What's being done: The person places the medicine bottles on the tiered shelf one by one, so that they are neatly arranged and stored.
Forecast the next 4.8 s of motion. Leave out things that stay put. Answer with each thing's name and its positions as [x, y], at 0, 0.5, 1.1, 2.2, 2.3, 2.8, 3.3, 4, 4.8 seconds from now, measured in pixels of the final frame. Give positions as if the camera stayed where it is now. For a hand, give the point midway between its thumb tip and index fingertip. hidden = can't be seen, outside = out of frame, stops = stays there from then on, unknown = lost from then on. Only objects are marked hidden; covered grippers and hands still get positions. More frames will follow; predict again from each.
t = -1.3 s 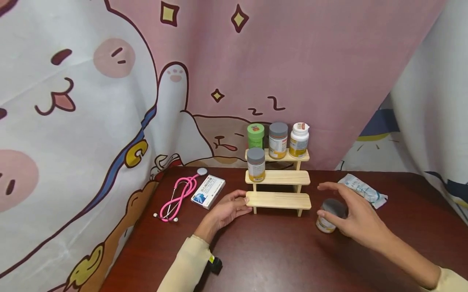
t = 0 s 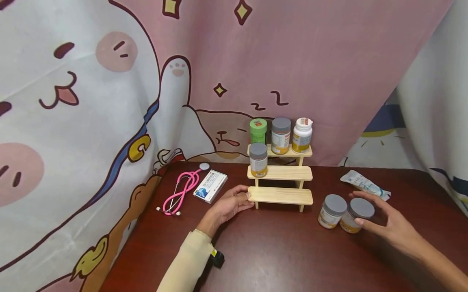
gray-lidded medicine bottle with orange label: [356, 216] [356, 218] [365, 208] [328, 168] [323, 168] [298, 165] [286, 162] [282, 161] [281, 160]
right hand: [361, 206] [361, 208] [374, 199] [335, 161] [330, 161] [304, 155] [290, 151] [290, 151] [306, 155]

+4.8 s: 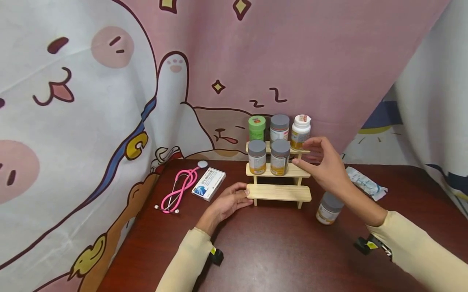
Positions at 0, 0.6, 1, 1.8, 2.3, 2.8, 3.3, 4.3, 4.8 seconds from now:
gray-lidded medicine bottle with orange label: [330, 208] [330, 208] [330, 208] [330, 207] [331, 207] [331, 197] [330, 171] [309, 158] [305, 158]
right hand: [305, 152] [331, 172] [341, 184] [337, 200] [335, 201] [337, 191] [339, 165] [317, 151] [313, 151]

